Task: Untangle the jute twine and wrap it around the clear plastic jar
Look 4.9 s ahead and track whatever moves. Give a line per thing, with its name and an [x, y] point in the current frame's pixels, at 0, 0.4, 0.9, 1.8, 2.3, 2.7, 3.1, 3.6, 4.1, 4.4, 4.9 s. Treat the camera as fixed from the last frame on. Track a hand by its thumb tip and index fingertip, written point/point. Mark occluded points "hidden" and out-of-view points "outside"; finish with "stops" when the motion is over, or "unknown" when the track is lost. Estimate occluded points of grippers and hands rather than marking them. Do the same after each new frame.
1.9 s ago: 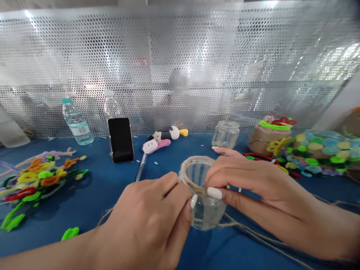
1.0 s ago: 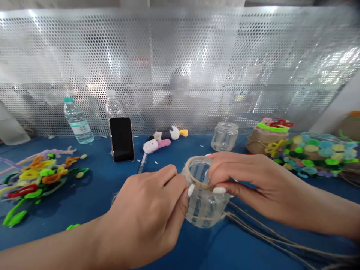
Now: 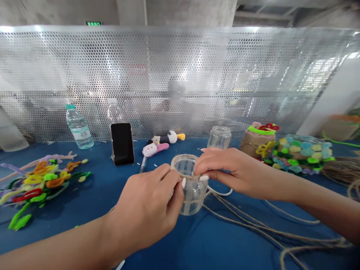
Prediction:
clear plastic jar with tape strips: [190, 186] [191, 186] [189, 185] [187, 184] [186, 182] [187, 181] [186, 181] [185, 181] [184, 181] [185, 181] [182, 180]
jute twine strand: [225, 218] [226, 217] [220, 214] [216, 211] [208, 221] [203, 220] stops
left hand: [179, 182]/[175, 193] [179, 185]/[175, 197] [177, 185]/[173, 194] [176, 185]/[172, 193] [176, 182]/[170, 189] [174, 180]/[168, 189] [173, 179]/[168, 187] [174, 179]/[169, 188] [174, 178]/[169, 187] [175, 177]/[168, 185] [174, 175]/[169, 183]
right hand: [202, 174]/[200, 184] [203, 183]/[187, 180] [199, 174]/[192, 184] [193, 175]/[189, 183] [191, 175]/[185, 174] [194, 168]/[190, 179] [193, 171]/[185, 172] [191, 169]/[188, 177] [184, 177]/[181, 175] [188, 170]/[185, 178] [184, 171]/[180, 174]

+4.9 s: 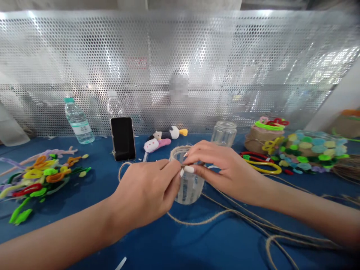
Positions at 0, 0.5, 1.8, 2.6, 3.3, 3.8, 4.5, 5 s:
jute twine strand: [210, 220] [210, 219] [208, 218] [208, 217] [207, 217] [205, 215] stops
left hand: [179, 172]/[173, 180] [177, 172]/[170, 182] [175, 174]/[167, 184] [174, 172]/[166, 183] [172, 171]/[166, 179] [173, 171]/[167, 179] [171, 172]/[167, 178] [171, 171]/[167, 176]
right hand: [190, 167]/[185, 171] [197, 163]/[194, 170] [199, 161]/[195, 173] [189, 166]/[186, 171] [181, 167]/[179, 166] [190, 162]/[187, 169] [191, 171]/[176, 158] [186, 160]/[184, 172]

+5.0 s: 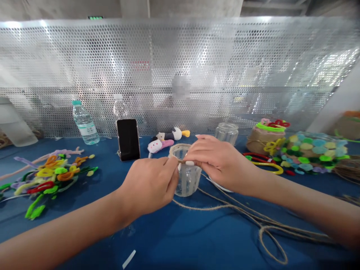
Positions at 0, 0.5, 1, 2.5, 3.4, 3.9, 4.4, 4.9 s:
jute twine strand: [208, 208] [208, 209] [207, 207] [204, 228] [204, 233] [200, 233] [200, 234] [202, 219]
left hand: [176, 169]/[172, 174] [175, 169]/[172, 173] [175, 168]/[170, 173] [173, 165]/[166, 174] [172, 165]/[166, 177] [172, 169]/[166, 179] [172, 165]/[167, 172] [167, 158]/[176, 149]
right hand: [191, 159]/[188, 171] [185, 168]/[175, 155] [193, 157]/[182, 163] [192, 159]/[192, 167] [189, 173]/[185, 172] [191, 161]/[186, 169] [184, 162]/[184, 168] [192, 157]/[184, 166]

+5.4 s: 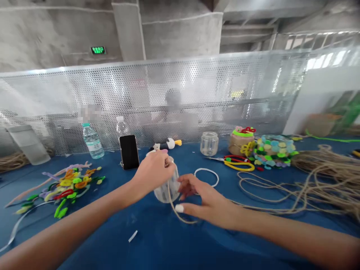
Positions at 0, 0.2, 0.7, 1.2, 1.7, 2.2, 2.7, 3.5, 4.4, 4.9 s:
clear plastic jar with tape strips: [167, 184] [172, 190] [173, 192] [196, 181] [201, 169] [165, 193] [156, 191] [160, 192] [167, 218] [168, 211]
jute twine strand: [183, 220] [214, 244] [209, 241] [205, 263] outside outside [206, 240] [197, 229] [237, 221] [229, 218]
left hand: [169, 165]/[164, 174] [181, 170]/[174, 183] [178, 174]/[170, 187] [180, 180]/[181, 170] [182, 193]/[179, 186] [176, 207]/[167, 173] [163, 199]/[160, 180] [156, 193]/[167, 186] [167, 201]/[170, 204] [144, 219]/[162, 213]
right hand: [180, 205]/[178, 183] [187, 202]/[184, 183] [193, 189]/[187, 188] [215, 193]/[232, 155] [216, 186]/[220, 152] [181, 195]/[186, 160] [188, 211]/[188, 216] [185, 224]/[199, 235] [177, 239]/[174, 190] [179, 238]/[171, 202]

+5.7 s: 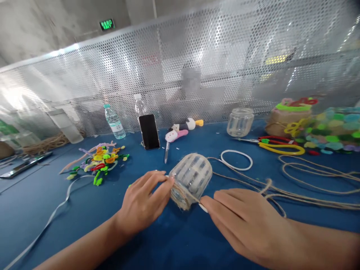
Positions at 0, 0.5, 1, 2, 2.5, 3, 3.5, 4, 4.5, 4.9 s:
clear plastic jar with tape strips: [190, 180] [194, 181] [188, 177] [189, 174] [188, 175] [189, 173] [180, 173] stops
jute twine strand: [197, 200] [188, 205] [193, 197] [189, 193] [186, 194] [186, 196] [185, 191] [187, 192] [187, 190] [186, 194]
left hand: [168, 188]/[173, 183] [161, 184]/[168, 185] [167, 186]/[172, 185] [166, 181]/[175, 176] [166, 180]/[172, 176] [165, 191]/[175, 185] [160, 181]/[165, 177] [166, 184]/[169, 180] [164, 182]/[169, 182] [164, 182]/[168, 175]
right hand: [213, 211]/[202, 210] [204, 210]/[193, 210] [208, 204]/[198, 203] [204, 194]/[193, 197] [197, 198]/[197, 207] [193, 197]/[195, 208] [198, 193]/[189, 197] [200, 196]/[193, 201] [198, 193]/[193, 200] [195, 198]/[193, 205]

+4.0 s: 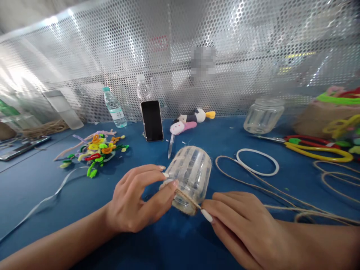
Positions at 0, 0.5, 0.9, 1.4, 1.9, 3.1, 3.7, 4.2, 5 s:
clear plastic jar with tape strips: [188, 178] [188, 179] [190, 179] [190, 177] [189, 183] [193, 191] [193, 194] [198, 197] [200, 197]
jute twine strand: [197, 205] [196, 202] [194, 205] [190, 206] [193, 214] [195, 227] [214, 233] [212, 242] [206, 243]
left hand: [168, 188]/[172, 186] [166, 186]/[172, 188] [165, 186]/[171, 180] [164, 192]/[170, 189] [164, 193]/[165, 190] [161, 198]/[171, 194] [170, 216]/[179, 208] [170, 222]/[180, 208] [168, 208]/[175, 201]
right hand: [217, 216]/[205, 219] [213, 210]/[204, 215] [208, 214]/[203, 222] [202, 215]/[202, 224] [208, 228]/[207, 236] [210, 240]/[204, 240] [242, 248]/[226, 247] [242, 255]/[217, 244] [235, 254]/[220, 252]

